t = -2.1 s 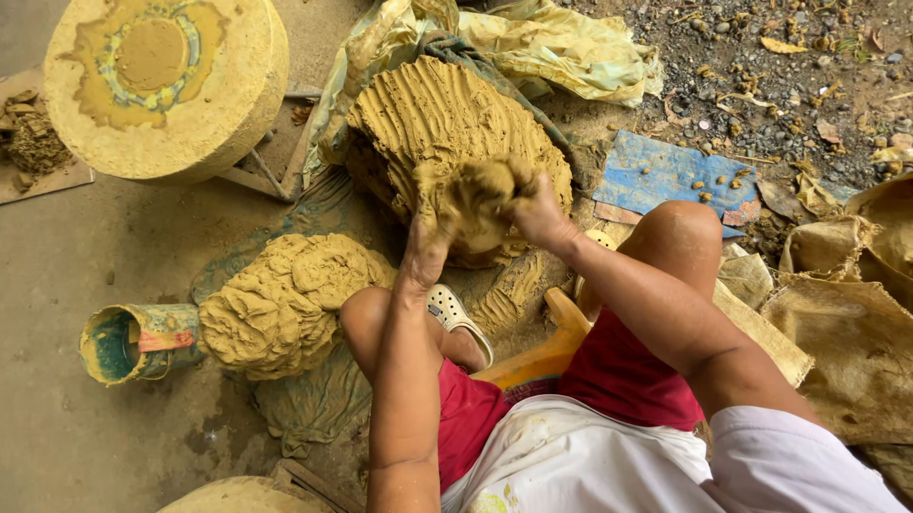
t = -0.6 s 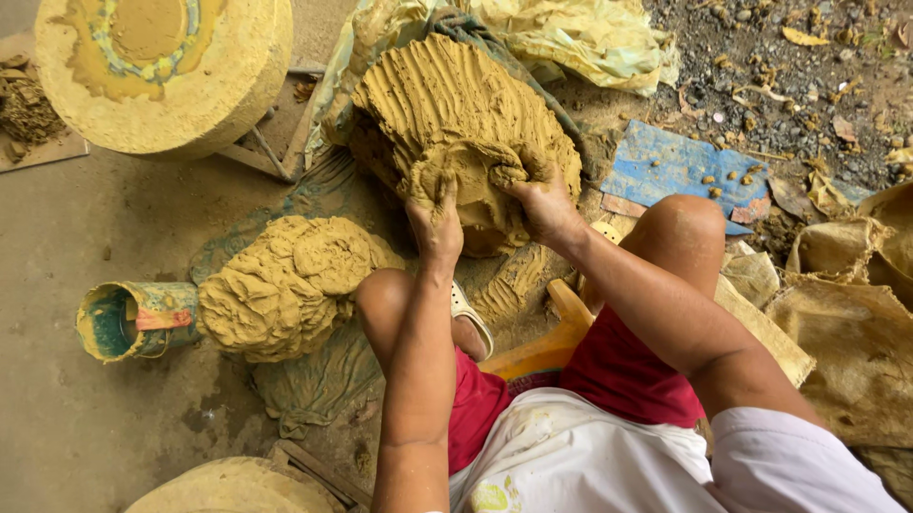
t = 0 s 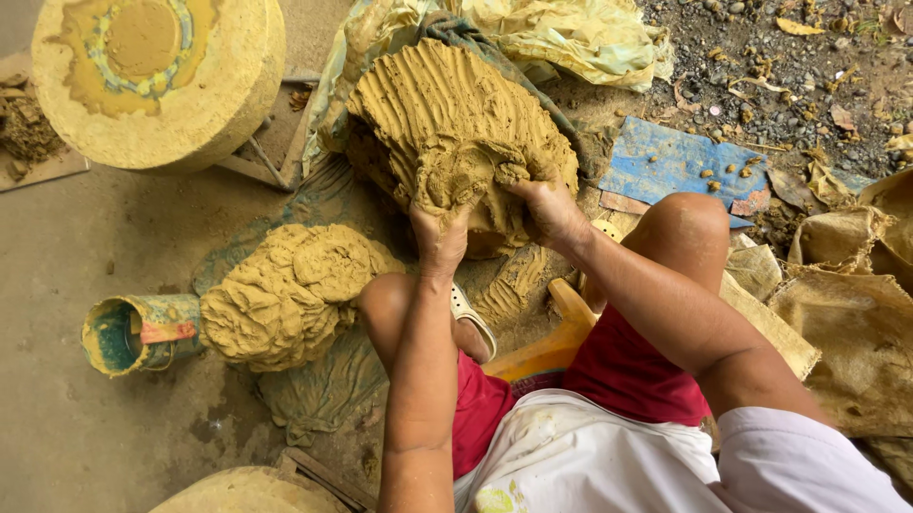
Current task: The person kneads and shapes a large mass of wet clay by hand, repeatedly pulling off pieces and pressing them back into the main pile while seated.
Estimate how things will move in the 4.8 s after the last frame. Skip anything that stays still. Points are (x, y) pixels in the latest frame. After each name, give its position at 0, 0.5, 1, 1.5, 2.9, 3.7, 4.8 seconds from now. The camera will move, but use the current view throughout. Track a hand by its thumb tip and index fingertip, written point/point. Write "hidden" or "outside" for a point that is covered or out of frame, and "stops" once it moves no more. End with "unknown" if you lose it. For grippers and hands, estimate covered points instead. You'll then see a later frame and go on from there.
lump of wet ochre clay: (465, 178) (495, 182) (429, 202) hidden hidden hidden hidden
lump of wet ochre clay: hidden hidden hidden hidden hidden (489, 209) (448, 168)
left hand: (472, 191)/(453, 164) (453, 202)/(457, 201) (392, 220)/(387, 222) (237, 341)/(227, 353) (397, 182)/(386, 171) (413, 189)/(401, 179) (429, 162)/(423, 157)
right hand: (507, 187)/(503, 168) (518, 172)/(517, 152) (495, 149)/(509, 82) (502, 148)/(519, 95) (421, 185)/(412, 128) (482, 215)/(499, 184) (477, 184)/(484, 137)

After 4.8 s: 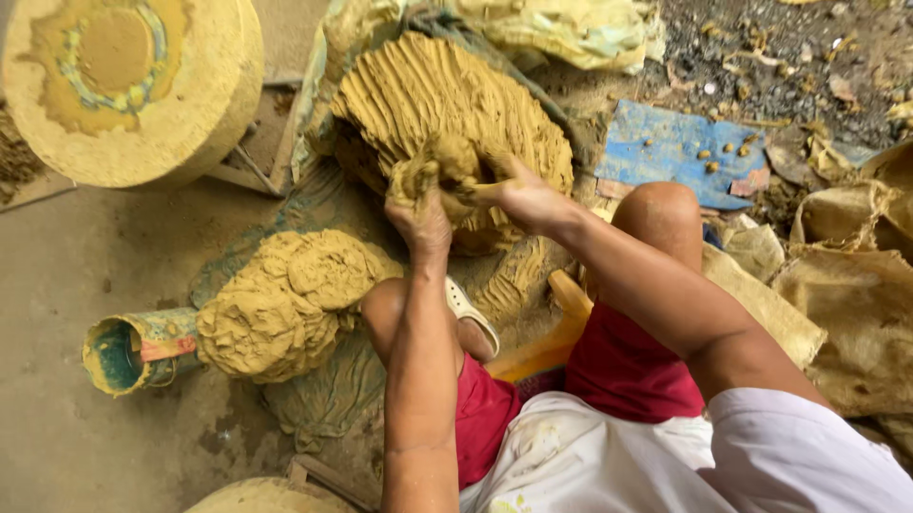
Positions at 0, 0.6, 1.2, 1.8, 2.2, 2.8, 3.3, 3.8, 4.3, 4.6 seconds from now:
lump of wet ochre clay: (445, 174) (485, 158) (476, 179) (454, 188) (452, 181) (459, 182) (465, 180) (461, 184) (457, 191) (451, 182)
left hand: (426, 168)/(419, 163) (452, 203)/(449, 157) (452, 191)/(447, 159) (451, 194)/(436, 172) (448, 188)/(428, 179) (464, 188)/(453, 176) (432, 171)/(445, 176) (433, 172)/(436, 182) (448, 178)/(445, 176) (421, 179)/(440, 165)
right hand: (476, 190)/(481, 141) (503, 165)/(508, 124) (490, 166)/(530, 121) (479, 219)/(476, 153) (484, 202)/(477, 147) (507, 188)/(489, 148) (487, 170)/(504, 135) (487, 181)/(485, 181) (484, 185)/(482, 179) (474, 174)/(467, 160)

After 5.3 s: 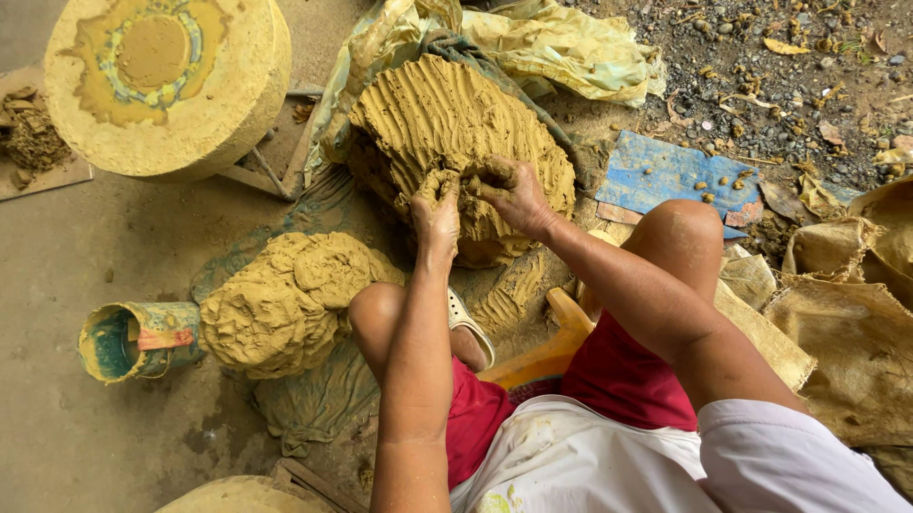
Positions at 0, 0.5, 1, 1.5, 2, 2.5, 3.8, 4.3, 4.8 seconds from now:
lump of wet ochre clay: (456, 185) (456, 186) (456, 181) (460, 182) (473, 178) (469, 179) (471, 180) (475, 189) (446, 191)
left hand: (446, 184)/(440, 173) (443, 184)/(416, 185) (442, 175)/(439, 177) (468, 197)/(460, 175) (429, 197)/(407, 178) (409, 190)/(388, 174) (477, 194)/(453, 165) (484, 206)/(444, 168) (424, 179)/(421, 168)
right hand: (473, 190)/(474, 173) (472, 196)/(474, 171) (483, 191)/(487, 166) (484, 184)/(494, 167) (550, 188)/(523, 179) (511, 195)/(485, 155) (528, 164)/(517, 170) (497, 216)/(494, 162) (504, 204)/(513, 100)

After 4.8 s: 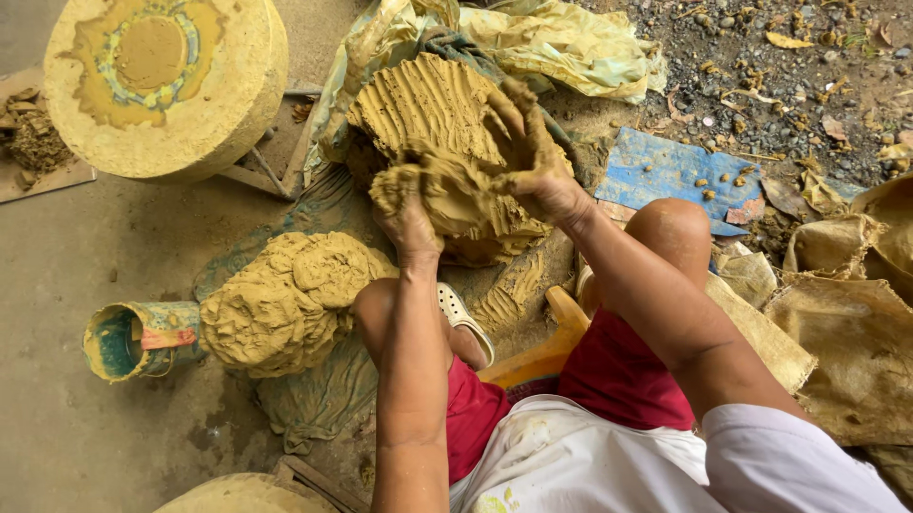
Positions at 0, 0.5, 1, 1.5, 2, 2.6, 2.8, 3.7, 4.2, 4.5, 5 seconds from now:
lump of wet ochre clay: (437, 191) (463, 196) (441, 193) (469, 187) (452, 188) (461, 191) (449, 198) (468, 190) (451, 191) (472, 174) (462, 204)
left hand: (414, 179)/(411, 169) (472, 206)/(415, 156) (400, 194)/(401, 177) (464, 196)/(462, 180) (398, 199)/(397, 171) (458, 193)/(456, 193) (408, 176)/(409, 169) (470, 205)/(456, 184) (397, 193)/(407, 172) (400, 195)/(407, 158) (436, 183)/(423, 182)
right hand: (490, 203)/(497, 99) (480, 186)/(472, 157) (464, 212)/(487, 138) (482, 190)/(494, 145) (454, 226)/(471, 141) (475, 201)/(468, 158) (490, 187)/(493, 101) (485, 200)/(483, 164) (450, 236)/(472, 142) (482, 172)/(485, 146) (484, 206)/(485, 122)

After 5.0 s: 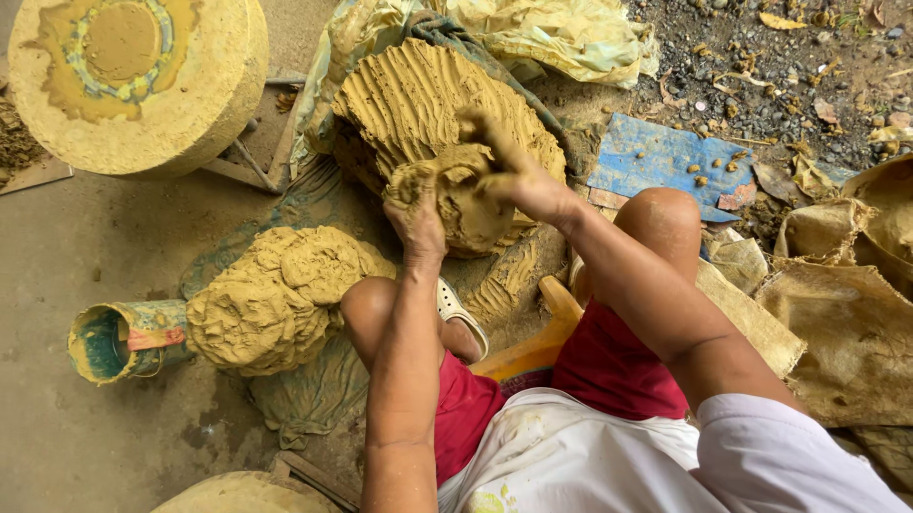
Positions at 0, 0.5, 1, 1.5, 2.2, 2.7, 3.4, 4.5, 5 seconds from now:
lump of wet ochre clay: (456, 197) (449, 176) (473, 163) (474, 161) (448, 182) (463, 177) (447, 192) (431, 201) (429, 207)
left hand: (429, 174)/(415, 173) (403, 188)/(408, 163) (466, 184)/(416, 146) (441, 190)/(390, 147) (413, 180)/(407, 157) (418, 186)/(423, 162) (417, 176)/(372, 184) (377, 183)/(386, 170) (398, 176)/(364, 191)
right hand: (479, 200)/(480, 111) (449, 197)/(460, 134) (487, 166)/(520, 142) (490, 165)/(513, 145) (467, 183)/(493, 91) (486, 196)/(530, 142) (477, 219)/(474, 128) (465, 230)/(444, 191) (496, 213)/(459, 203)

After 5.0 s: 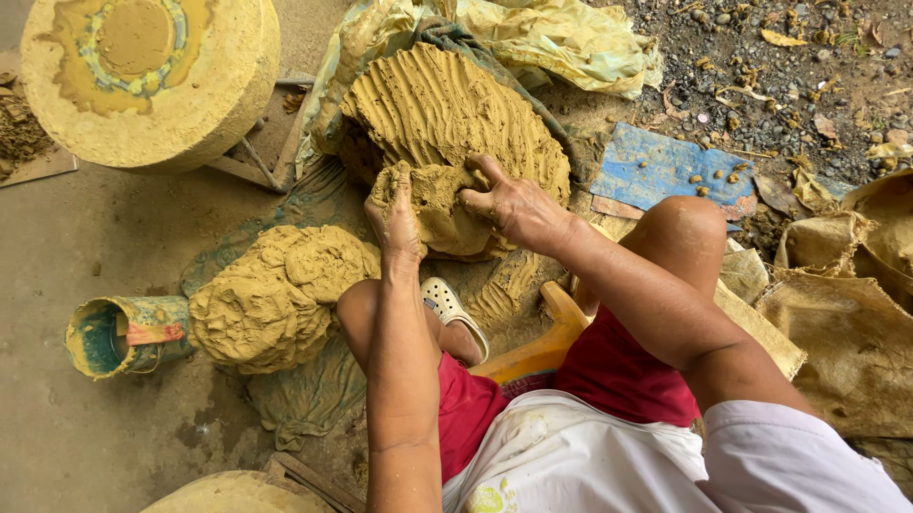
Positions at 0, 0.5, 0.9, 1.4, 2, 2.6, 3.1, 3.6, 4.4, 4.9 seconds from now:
lump of wet ochre clay: (434, 205) (424, 203) (429, 201) (434, 203) (437, 204) (407, 202) (427, 197) (466, 185) (474, 198) (459, 181)
left hand: (405, 174)/(368, 189) (369, 175)/(374, 169) (392, 173)/(349, 200) (402, 176)/(377, 178) (409, 172)/(409, 170) (355, 185)/(341, 189) (360, 182)/(375, 158) (408, 185)/(416, 165) (458, 180)/(447, 176) (418, 180)/(406, 159)
right hand: (502, 213)/(465, 202) (521, 170)/(511, 138) (509, 183)/(489, 159) (514, 174)/(496, 158) (498, 168)/(511, 158) (533, 165)/(517, 153) (630, 122)/(672, 81) (466, 222)/(504, 147) (505, 208)/(514, 114) (459, 222)/(483, 136)

